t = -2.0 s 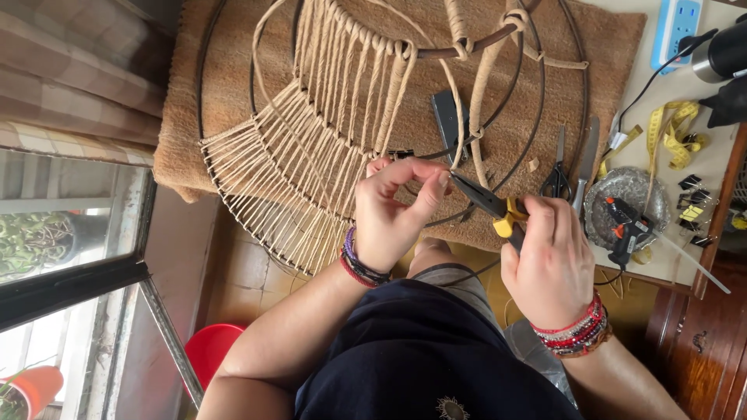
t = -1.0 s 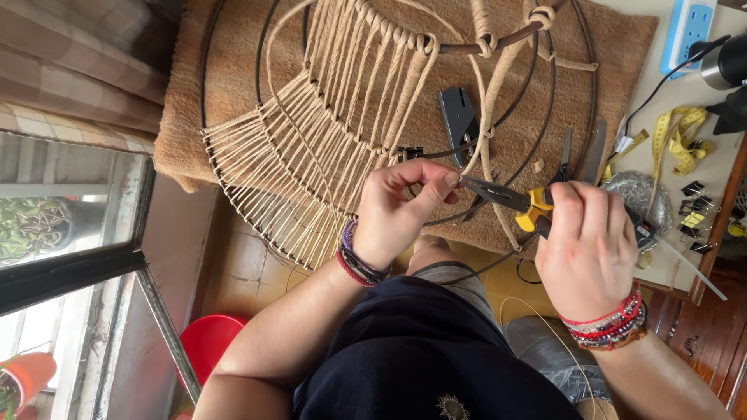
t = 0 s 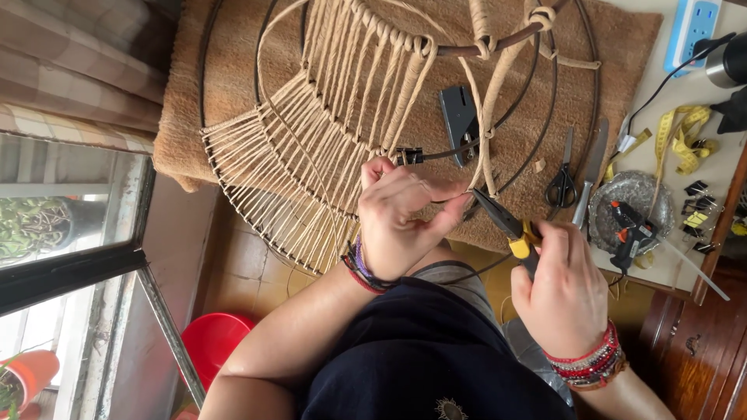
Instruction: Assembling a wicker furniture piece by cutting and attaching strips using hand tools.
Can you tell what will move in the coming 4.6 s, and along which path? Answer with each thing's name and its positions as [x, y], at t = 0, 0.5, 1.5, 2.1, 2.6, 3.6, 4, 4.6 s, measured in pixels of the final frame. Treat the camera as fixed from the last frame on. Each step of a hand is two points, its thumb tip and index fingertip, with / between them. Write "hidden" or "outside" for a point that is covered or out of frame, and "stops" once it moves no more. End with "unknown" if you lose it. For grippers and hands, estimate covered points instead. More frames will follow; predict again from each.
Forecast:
yellow and black needle-nose pliers: [514, 231] [512, 240] [520, 239] [520, 233] [495, 238] [419, 155] stops
black tweezers: [477, 203] [477, 203] [477, 203] [477, 203] [477, 203] [552, 202] [519, 226] [513, 226]
long tan wicker strip: [397, 3] [402, 12] [411, 3] outside outside outside outside outside
left hand: [469, 192]/[461, 196] [473, 187]/[470, 191] [449, 163]/[464, 172] [401, 169]/[438, 174] [489, 234]/[483, 224] [462, 241]/[469, 228] [481, 257]/[474, 252] [444, 186]/[443, 160]
right hand: [531, 266]/[541, 227] [521, 278]/[529, 239] [541, 251]/[541, 235] [529, 259]/[535, 217] [490, 262]/[493, 241] [545, 210]/[541, 226] [530, 232]/[510, 235] [510, 224]/[517, 205]

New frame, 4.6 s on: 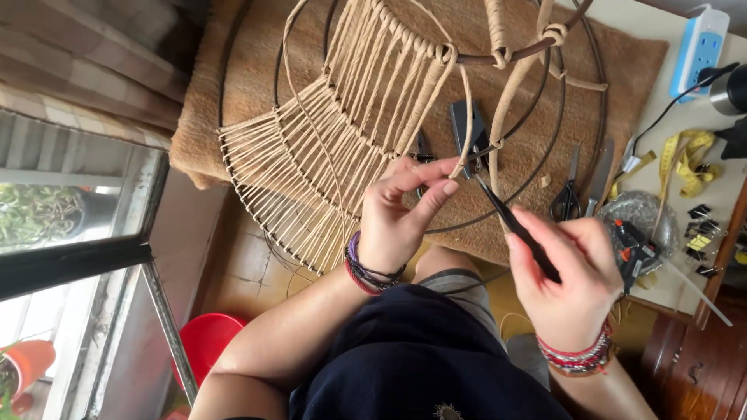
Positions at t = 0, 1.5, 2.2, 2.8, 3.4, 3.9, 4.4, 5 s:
black tweezers: [519, 230] [499, 220] [502, 210] [485, 202] [498, 211] [491, 210] [489, 214] [475, 199]
long tan wicker strip: [413, 3] [428, 20] [419, 9] outside outside outside stops
left hand: [454, 188]/[455, 163] [455, 186]/[454, 181] [451, 184]/[450, 183] [452, 184]/[449, 186] [446, 183]/[442, 187] [445, 184]/[439, 187] [442, 184]/[437, 190] [440, 187]/[435, 192]
right hand: [516, 228]/[524, 210] [502, 225]/[501, 205] [502, 216]/[498, 202] [505, 220]/[491, 208] [493, 212]/[492, 195] [487, 218]/[483, 204] [488, 216]/[486, 200] [496, 219]/[482, 202]

